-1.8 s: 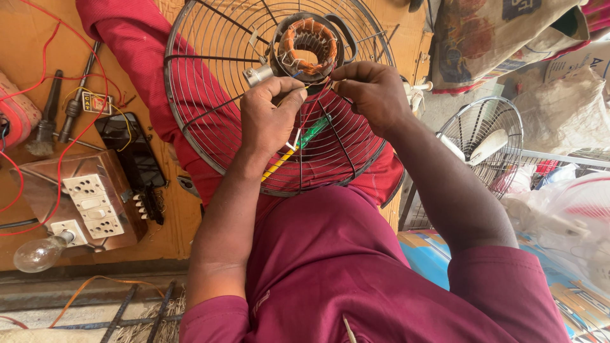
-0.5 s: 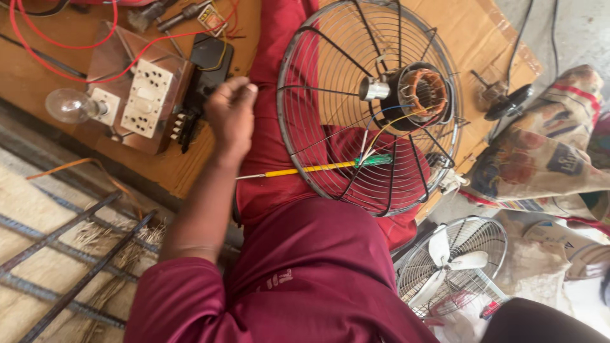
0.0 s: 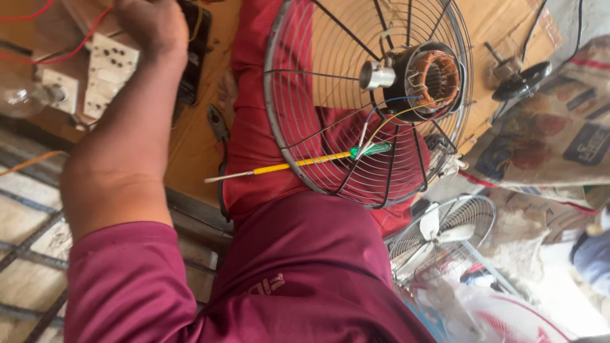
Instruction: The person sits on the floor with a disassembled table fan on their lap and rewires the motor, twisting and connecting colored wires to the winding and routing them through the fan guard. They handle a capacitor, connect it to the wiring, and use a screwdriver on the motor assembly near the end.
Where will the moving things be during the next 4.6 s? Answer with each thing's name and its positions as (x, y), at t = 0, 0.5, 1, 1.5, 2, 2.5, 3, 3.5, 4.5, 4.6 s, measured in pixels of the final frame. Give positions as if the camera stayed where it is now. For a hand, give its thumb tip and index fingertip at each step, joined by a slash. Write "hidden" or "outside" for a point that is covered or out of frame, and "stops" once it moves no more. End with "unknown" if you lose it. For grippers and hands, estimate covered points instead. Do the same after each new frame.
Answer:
small matchbox: outside outside outside (342, 176) (345, 208) (340, 195) (332, 198) (318, 206) (384, 208) (379, 208)

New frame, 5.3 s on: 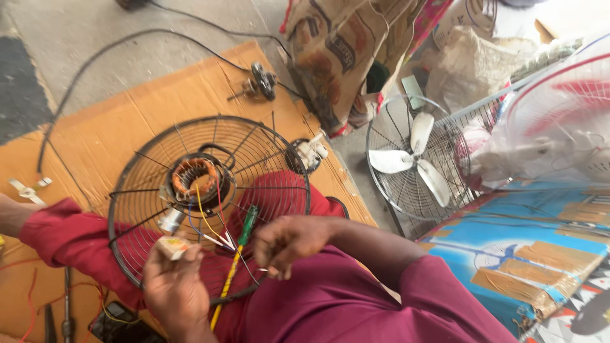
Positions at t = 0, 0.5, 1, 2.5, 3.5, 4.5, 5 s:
small matchbox: (173, 248) (217, 249) (222, 229) (182, 262) (187, 257) stops
matchstick: (264, 271) (252, 243) (238, 210) (233, 160) (217, 177) (226, 158) (206, 176)
left hand: (196, 249)/(174, 237) (233, 265)/(207, 236) (231, 249)/(213, 224) (197, 263)/(165, 256) (207, 258)/(170, 258) stops
right hand: (273, 266)/(264, 266) (279, 202)/(270, 195) (248, 210)/(245, 207) (243, 151)/(237, 150) (221, 168)/(218, 168) (234, 149)/(232, 150) (211, 168)/(209, 165)

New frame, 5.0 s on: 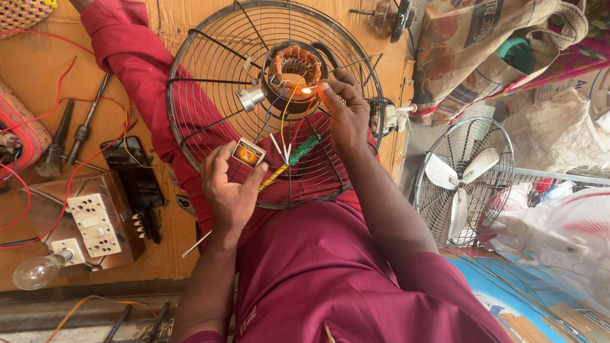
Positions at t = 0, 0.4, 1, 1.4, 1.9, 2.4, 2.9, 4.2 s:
red motor lead wire: (303, 119) (303, 119) (303, 119) (303, 119) (303, 119) (303, 119) (298, 123) (288, 127)
right hand: (324, 84)/(321, 80) (322, 87)/(320, 82) (428, 224)/(409, 205) (434, 129)/(433, 126) (455, 132)/(455, 129) (309, 103)/(316, 85) (303, 93)/(299, 84) (299, 93)/(298, 84)

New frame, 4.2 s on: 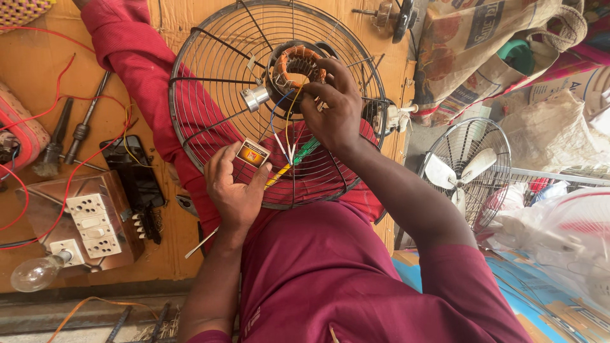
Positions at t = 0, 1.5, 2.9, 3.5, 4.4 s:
small matchbox: (253, 154) (227, 159) (163, 190) stops
red motor lead wire: (298, 131) hidden (302, 115) (304, 88) (310, 85)
left hand: (268, 166)/(239, 145) (250, 175)/(224, 149) (296, 103)/(292, 89) (299, 90)/(297, 78) (305, 91)/(305, 81)
right hand: (307, 96)/(306, 87) (307, 104)/(308, 98) (300, 128)/(301, 116) (314, 96)/(315, 87) (317, 93)/(319, 85)

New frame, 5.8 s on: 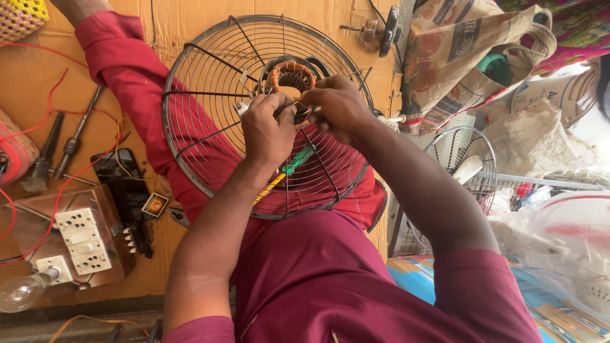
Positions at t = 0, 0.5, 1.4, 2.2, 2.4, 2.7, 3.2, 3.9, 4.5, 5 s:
right hand: (307, 94)/(307, 93) (305, 114)/(300, 94) (296, 100)/(299, 96) (303, 104)/(302, 90) (301, 106)/(301, 96) (297, 107)/(296, 102) (305, 105)/(300, 95) (315, 100)/(312, 87) (298, 101)/(297, 103) (307, 105)/(303, 95)

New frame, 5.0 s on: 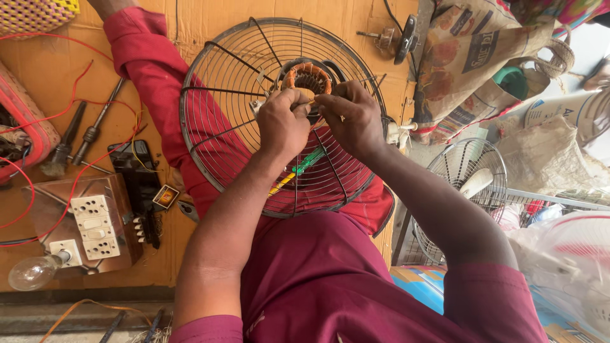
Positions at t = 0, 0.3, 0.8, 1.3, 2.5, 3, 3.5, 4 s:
right hand: (321, 108)/(318, 98) (317, 107)/(319, 99) (331, 106)/(327, 90) (319, 108)/(313, 89) (326, 96)/(321, 106) (316, 100)/(320, 95) (333, 103)/(329, 90) (318, 97)/(322, 102)

